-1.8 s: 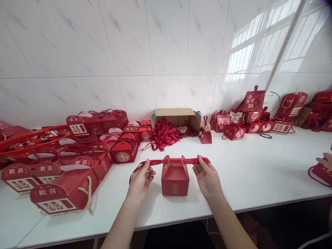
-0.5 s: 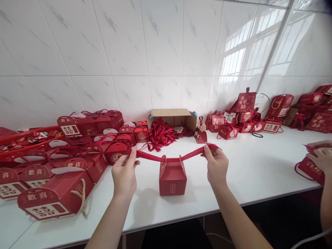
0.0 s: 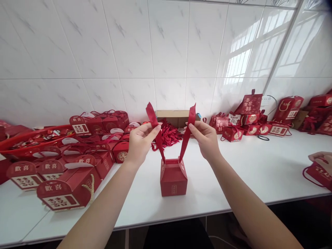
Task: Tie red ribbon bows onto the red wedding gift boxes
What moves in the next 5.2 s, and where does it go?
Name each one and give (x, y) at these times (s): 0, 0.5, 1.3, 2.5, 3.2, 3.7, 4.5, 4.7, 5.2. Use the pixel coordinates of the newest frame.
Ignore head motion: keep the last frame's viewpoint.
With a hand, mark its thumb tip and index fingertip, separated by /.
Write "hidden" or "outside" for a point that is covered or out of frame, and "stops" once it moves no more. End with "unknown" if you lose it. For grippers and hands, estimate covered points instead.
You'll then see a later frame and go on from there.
red satin ribbon: (173, 160) (173, 161) (171, 141) (173, 167) (173, 168) (175, 169) (175, 162) (174, 162) (172, 164)
left hand: (162, 126)/(161, 123) (164, 120)/(168, 120) (169, 131)/(165, 122) (144, 170)/(145, 167) (167, 170)/(154, 173) (166, 170)/(158, 166) (170, 159)/(168, 154) (166, 161)/(162, 160) (163, 161)/(152, 170)
right hand: (191, 125)/(188, 124) (188, 122)/(187, 121) (179, 132)/(174, 135) (204, 160)/(204, 158) (181, 165)/(190, 172) (189, 162)/(195, 169) (176, 163)/(173, 165) stops

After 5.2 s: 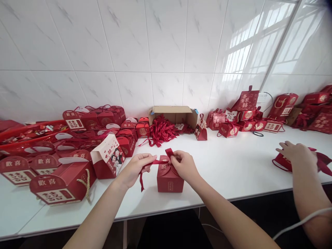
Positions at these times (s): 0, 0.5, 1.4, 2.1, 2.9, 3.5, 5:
red gift box with rounded flaps: (170, 177) (170, 177) (165, 183) (161, 183) (167, 188) (168, 186) (169, 188)
red satin ribbon: (167, 159) (165, 154) (164, 161) (165, 161) (165, 170) (165, 171) (170, 170)
left hand: (158, 156)/(148, 164) (169, 141)/(170, 139) (164, 163)/(165, 163) (165, 165)/(166, 162) (164, 165)/(168, 166) (162, 162)/(164, 164) (175, 171)/(165, 172)
right hand: (171, 157)/(168, 160) (166, 159)/(164, 165) (169, 165)/(165, 165) (166, 161)/(162, 167) (172, 166)/(165, 164) (178, 173)/(164, 176) (181, 164)/(182, 162)

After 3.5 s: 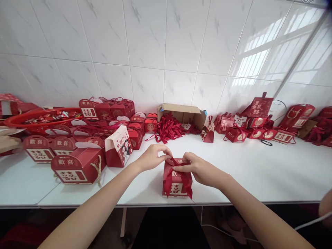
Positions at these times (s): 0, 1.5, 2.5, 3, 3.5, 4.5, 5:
red gift box with rounded flaps: (177, 180) (177, 182) (178, 181) (179, 183) (181, 184) (260, 152) (260, 152)
red satin ribbon: (175, 165) (180, 164) (183, 164) (182, 164) (185, 166) (262, 141) (262, 141)
left hand: (171, 157)/(173, 159) (183, 167)/(174, 166) (184, 167)/(174, 165) (184, 164)/(173, 166) (184, 169)/(173, 170) unknown
right hand: (186, 169)/(172, 170) (190, 160)/(191, 159) (190, 157)/(190, 161) (193, 157)/(193, 162) (196, 166)/(192, 163) (222, 184)/(223, 177) (224, 186)/(224, 178)

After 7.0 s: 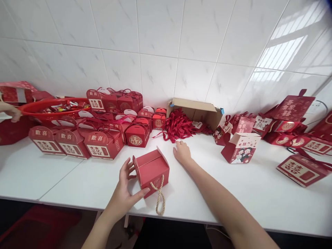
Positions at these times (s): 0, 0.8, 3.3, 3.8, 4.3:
red gift box with gold rope handle: (152, 172) (152, 174) (171, 174) stops
red satin ribbon: hidden (174, 154) (223, 217) (208, 229) (189, 246)
right hand: (176, 148)/(176, 144) (180, 168)/(174, 167) (295, 181)/(310, 187) outside/(167, 247) outside

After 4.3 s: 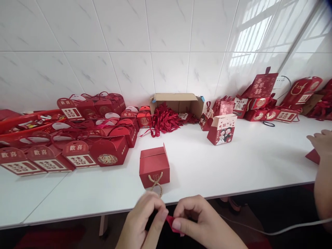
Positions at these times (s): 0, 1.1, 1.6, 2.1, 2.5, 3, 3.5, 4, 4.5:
red gift box with gold rope handle: (155, 167) (161, 176) (160, 178) (162, 186) (158, 191) (158, 191) (160, 183) (159, 184) (166, 187)
red satin ribbon: (174, 223) (188, 189) (187, 191) (186, 200) (174, 180) (176, 174) (177, 178) (175, 181) (185, 179)
right hand: (170, 230)/(174, 227) (177, 169)/(183, 183) (173, 167)/(179, 180) (172, 167)/(174, 178) (177, 163)/(178, 159) (216, 157)/(212, 159) (163, 153)/(165, 159) (158, 163)/(162, 173) (159, 162)/(161, 169)

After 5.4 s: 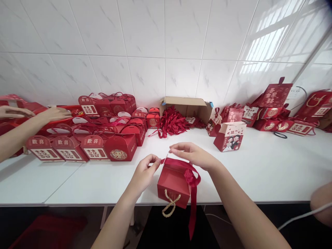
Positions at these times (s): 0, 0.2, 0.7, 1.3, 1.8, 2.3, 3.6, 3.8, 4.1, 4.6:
red satin ribbon: (191, 176) (176, 167) (176, 164) (176, 161) (176, 161) (175, 162) (176, 166) stops
left hand: (161, 159)/(159, 167) (139, 171)/(137, 176) (164, 159)/(163, 166) (158, 159)/(152, 169) (155, 186)/(159, 185) (140, 162)/(143, 163) (165, 122)/(162, 118) (166, 122)/(166, 118) (164, 120)/(165, 118) (185, 128)/(182, 131)
right hand: (173, 152)/(171, 156) (195, 152)/(192, 154) (193, 175)/(192, 173) (209, 162)/(206, 166) (196, 185)/(189, 175) (214, 161)/(208, 158) (199, 118)/(196, 114) (198, 118)/(195, 113) (199, 120)/(196, 118) (185, 129)/(182, 135)

